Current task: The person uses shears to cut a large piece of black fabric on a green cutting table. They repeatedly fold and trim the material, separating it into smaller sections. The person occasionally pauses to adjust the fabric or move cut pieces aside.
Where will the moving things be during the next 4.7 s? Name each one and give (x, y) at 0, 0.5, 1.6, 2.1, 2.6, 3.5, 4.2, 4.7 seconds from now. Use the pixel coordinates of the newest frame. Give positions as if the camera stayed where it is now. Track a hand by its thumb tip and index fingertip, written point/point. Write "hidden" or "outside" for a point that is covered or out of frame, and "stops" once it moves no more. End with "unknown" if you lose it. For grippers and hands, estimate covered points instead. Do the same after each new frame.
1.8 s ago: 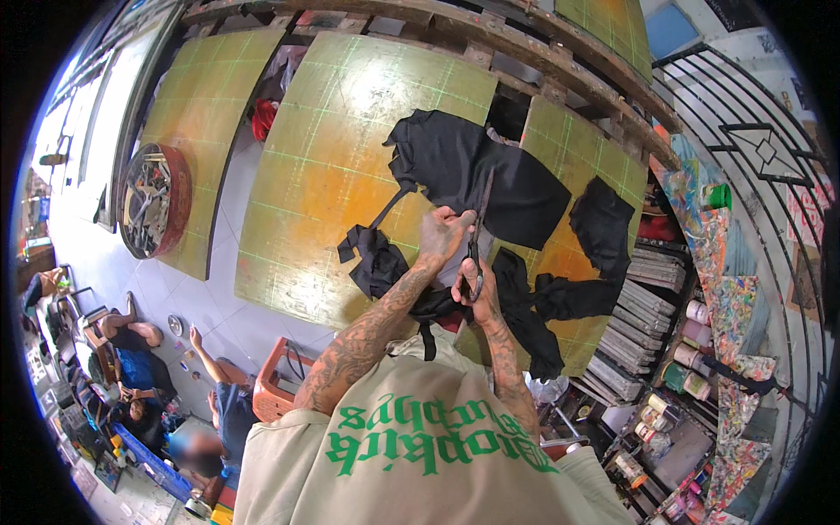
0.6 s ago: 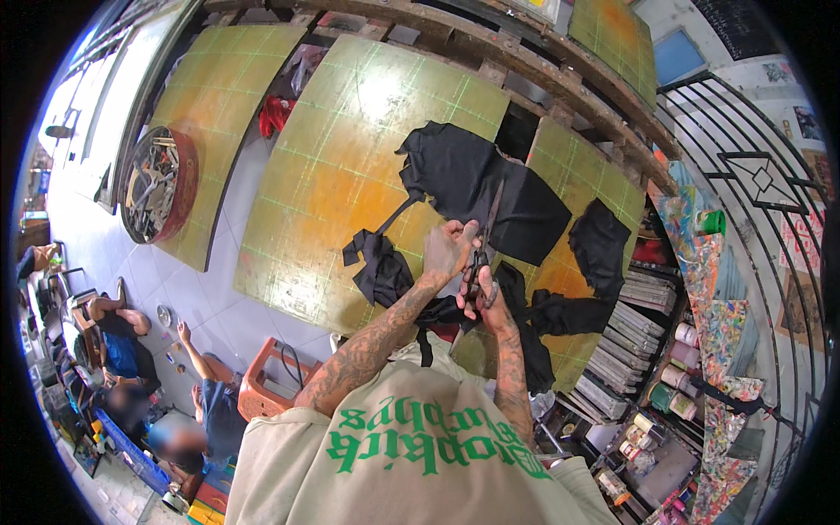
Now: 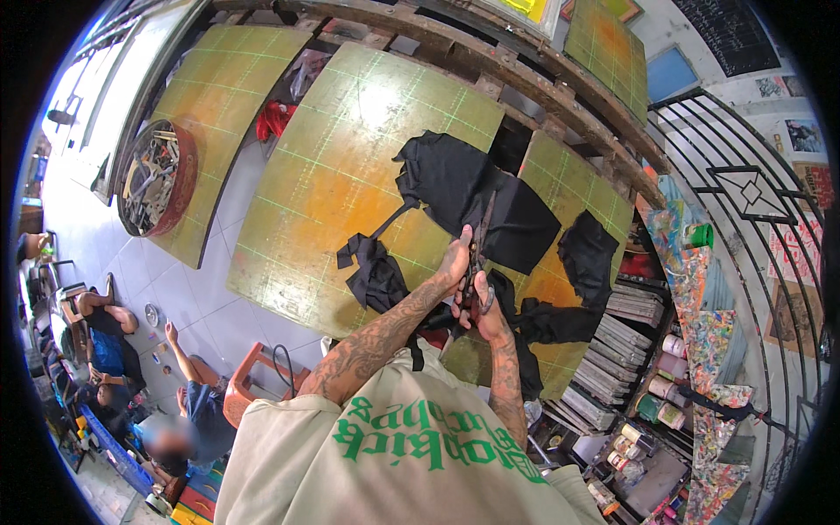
large metal shears with black handles: (476, 256) (476, 253) (478, 249) (481, 241) (482, 236) (484, 232) (485, 229) (488, 219)
right hand: (482, 274)/(460, 292) (478, 268)/(459, 287) (476, 264)/(461, 286) (477, 260)/(463, 279) (477, 257)/(468, 273) (481, 252)/(465, 274) (487, 243)/(474, 262) (492, 235)/(474, 257)

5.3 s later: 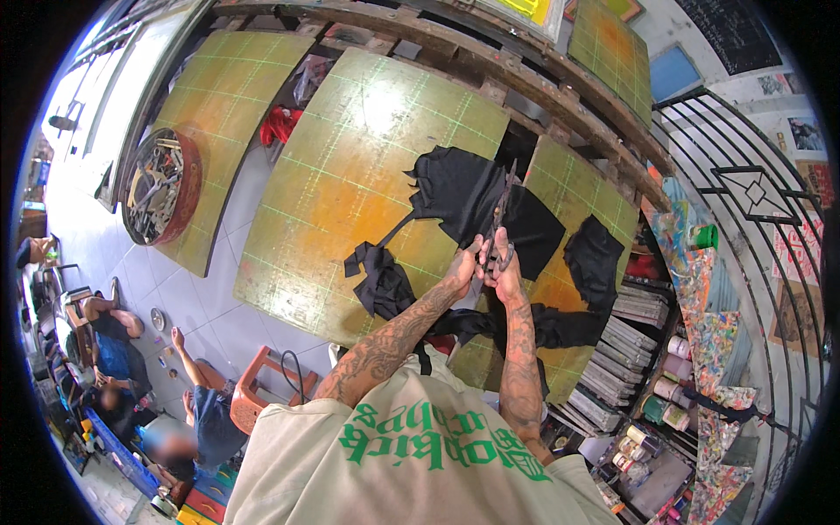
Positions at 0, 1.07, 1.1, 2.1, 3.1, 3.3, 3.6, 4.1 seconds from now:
large metal shears with black handles: (499, 217) (516, 194) (518, 193) (527, 203) (538, 233) (531, 235) (527, 246) (528, 229)
large black fabric piece: (483, 209) (479, 201) (480, 202) (476, 203) (502, 218) stops
left hand: (479, 235)/(486, 251) (479, 237)/(483, 237) (480, 237)/(484, 237) (469, 231)/(483, 244) (495, 206)/(493, 188) (492, 202)/(490, 189) (482, 184)/(480, 176) (482, 180)/(476, 174)
right hand: (505, 231)/(487, 248) (523, 208)/(500, 223) (523, 207)/(501, 222) (527, 209)/(491, 232) (512, 236)/(476, 254) (503, 235)/(470, 255) (496, 244)/(463, 266) (490, 235)/(470, 255)

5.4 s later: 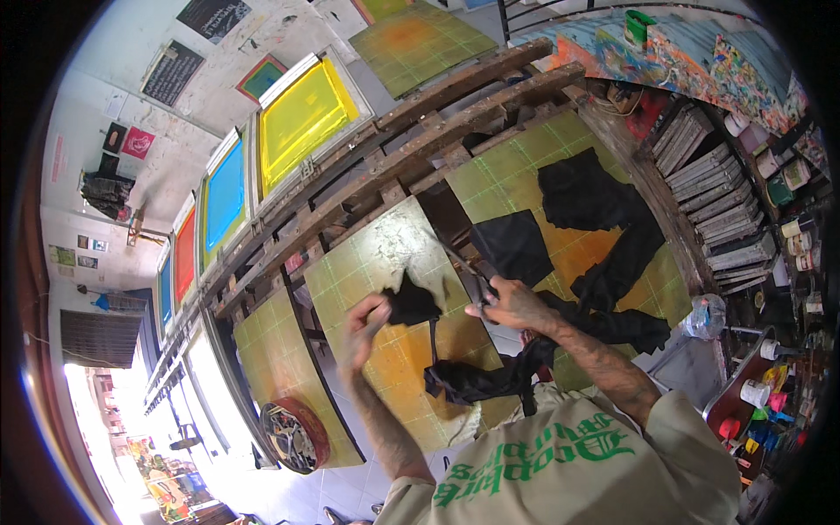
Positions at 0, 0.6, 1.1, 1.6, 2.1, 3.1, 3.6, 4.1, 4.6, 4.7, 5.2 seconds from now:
large metal shears with black handles: (476, 280) (425, 324) stops
large black fabric piece: (413, 302) (504, 259) (519, 246) (592, 209) (588, 201) stops
long ragged black fabric scraps: (532, 358) (532, 358) (532, 358) (532, 358) (577, 327) (673, 486) outside outside outside outside hidden
left hand: (388, 307)/(389, 308) (494, 218)/(487, 215) (494, 232)/(472, 223) (600, 163)/(573, 160) (565, 343)/(550, 298) (660, 479)/(668, 465) outside/(639, 519) outside stops
right hand: (470, 311)/(491, 298) (457, 365)/(454, 333) (575, 328)/(573, 312) (595, 328)/(600, 277) (599, 322)/(597, 313) (634, 455)/(633, 432) outside outside outside outside unknown

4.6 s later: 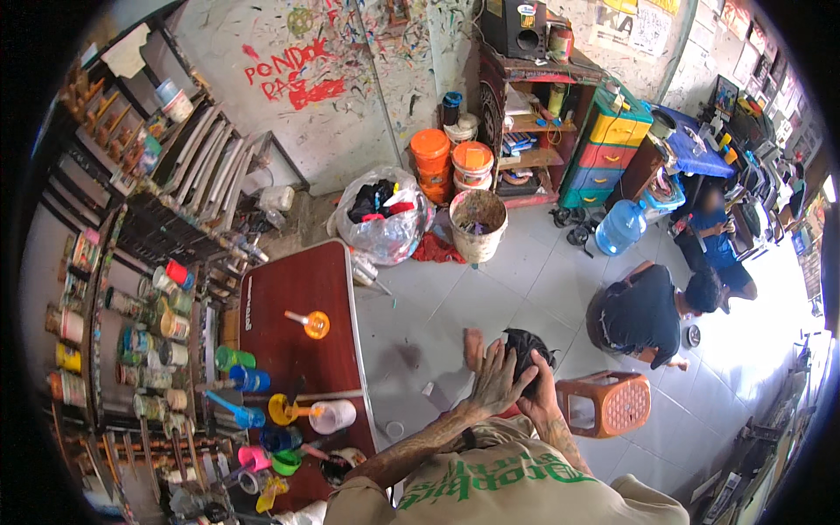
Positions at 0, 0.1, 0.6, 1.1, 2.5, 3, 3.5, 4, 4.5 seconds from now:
long ragged black fabric scraps: (526, 360) (516, 335) (440, 109) (355, 183) hidden hidden hidden hidden hidden
left hand: (526, 367)/(507, 348) (513, 351)/(499, 331) (409, 232)/(415, 235) (260, 86)/(257, 71) unknown
right hand: (534, 356)/(516, 351) (523, 334)/(513, 329) (449, 121)/(452, 107) (373, 198)/(369, 181) (446, 420)/(444, 421) outside outside outside outside

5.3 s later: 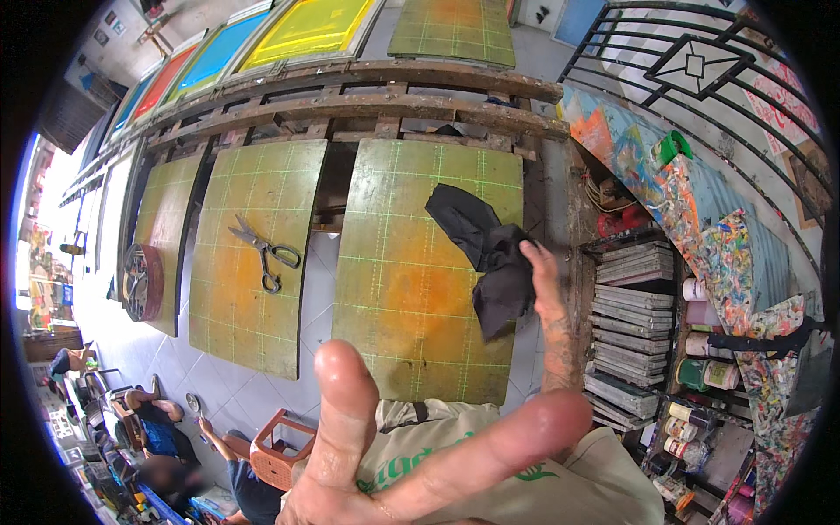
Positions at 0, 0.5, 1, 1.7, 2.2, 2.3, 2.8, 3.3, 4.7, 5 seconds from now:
large metal shears with black handles: (265, 249) (265, 249) (265, 249) (265, 249) (265, 249) (265, 249) (265, 249) (265, 249) (283, 227) (347, 315)
large black fabric piece: (503, 286) (480, 287) (437, 320) (447, 313) stops
small black fabric piece: (465, 220) (464, 219) (472, 230) (500, 244) (473, 277) (441, 303) (313, 352) (312, 306) (311, 303) (330, 305)
left hand: outside/(339, 328) outside/(229, 423) (426, 306)/(417, 301) (485, 212)/(492, 183) (465, 283)/(457, 219) (434, 307)/(420, 235) (306, 353)/(311, 333) (300, 323)/(290, 284) (296, 298)/(294, 281) (343, 276)/(345, 260)
right hand: (527, 244)/(516, 238) (494, 243)/(498, 235) (451, 316)/(452, 306) (513, 217)/(518, 213) (497, 279)/(456, 231) (469, 304)/(423, 254) (369, 359)/(352, 321) (369, 299)/(375, 298) (301, 228)/(302, 239) (345, 356)/(362, 322)

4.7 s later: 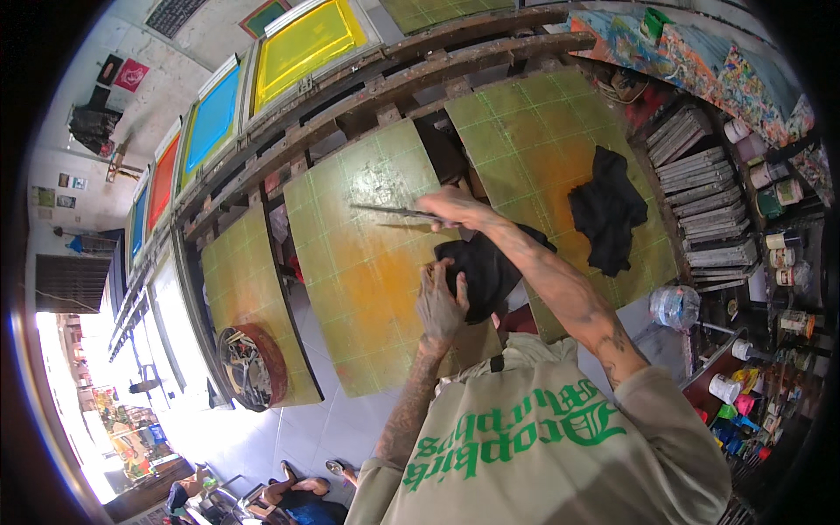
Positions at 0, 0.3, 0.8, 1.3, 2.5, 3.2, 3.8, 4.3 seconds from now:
large metal shears with black handles: (413, 214) (558, 239) (556, 209) (532, 275) (577, 243) (552, 349) (545, 339) (533, 329)
small black fabric piece: (486, 269) (496, 267) (512, 260) (494, 298) (498, 270) (488, 272) stops
left hand: (462, 277)/(450, 262) (491, 235)/(481, 222) (519, 273)/(517, 256) (467, 332)/(461, 311) (477, 255)/(460, 236) (497, 293)/(509, 296) (508, 305)/(511, 312) (508, 304)/(510, 310)
right hand: (427, 211)/(431, 222) (564, 286)/(551, 254) (543, 254)/(546, 223) (534, 314)/(528, 271) (565, 268)/(581, 248) (575, 394)/(575, 378) (555, 371)/(552, 360) (541, 361)/(542, 347)

